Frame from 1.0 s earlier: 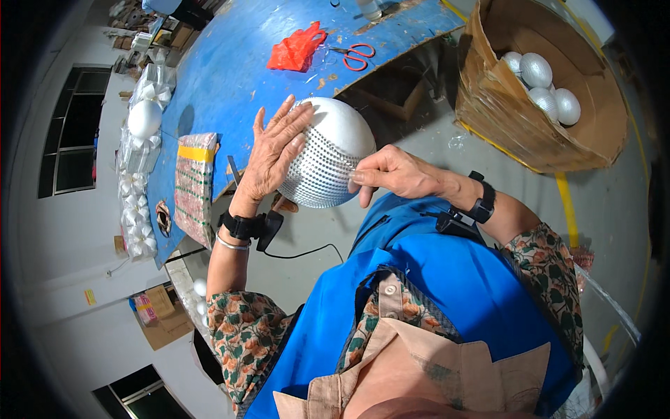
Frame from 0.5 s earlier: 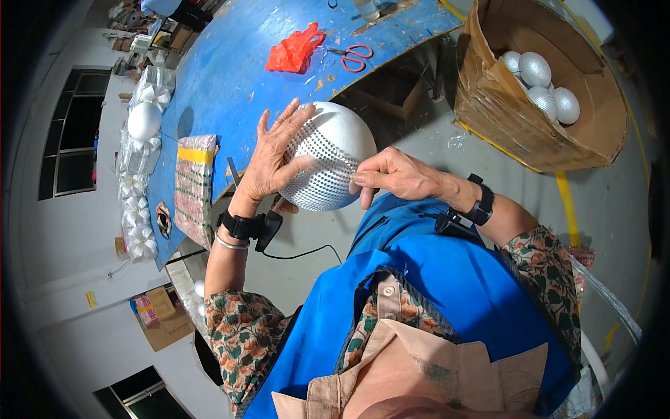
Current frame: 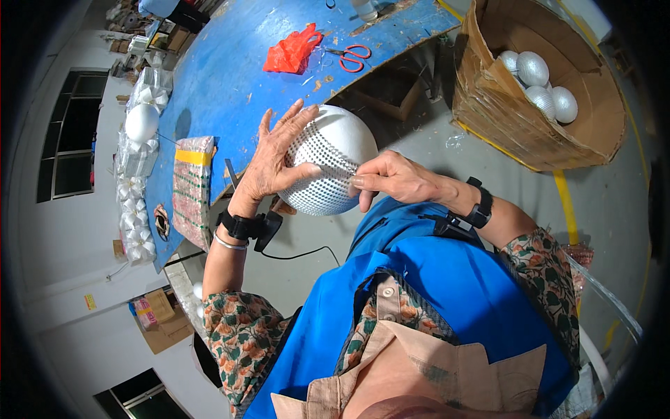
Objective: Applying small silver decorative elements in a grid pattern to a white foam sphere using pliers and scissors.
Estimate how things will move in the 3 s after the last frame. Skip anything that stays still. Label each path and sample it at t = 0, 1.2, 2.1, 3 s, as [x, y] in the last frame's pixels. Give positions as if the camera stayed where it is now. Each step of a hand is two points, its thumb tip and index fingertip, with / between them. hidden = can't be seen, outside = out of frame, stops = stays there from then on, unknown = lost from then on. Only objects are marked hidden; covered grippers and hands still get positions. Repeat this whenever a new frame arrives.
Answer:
left hand: [320, 155]/[322, 120] [328, 168]/[332, 127] [326, 166]/[332, 128] [325, 157]/[339, 130]
right hand: [355, 183]/[355, 198] [358, 188]/[358, 202] [355, 196]/[358, 212] [339, 196]/[339, 211]

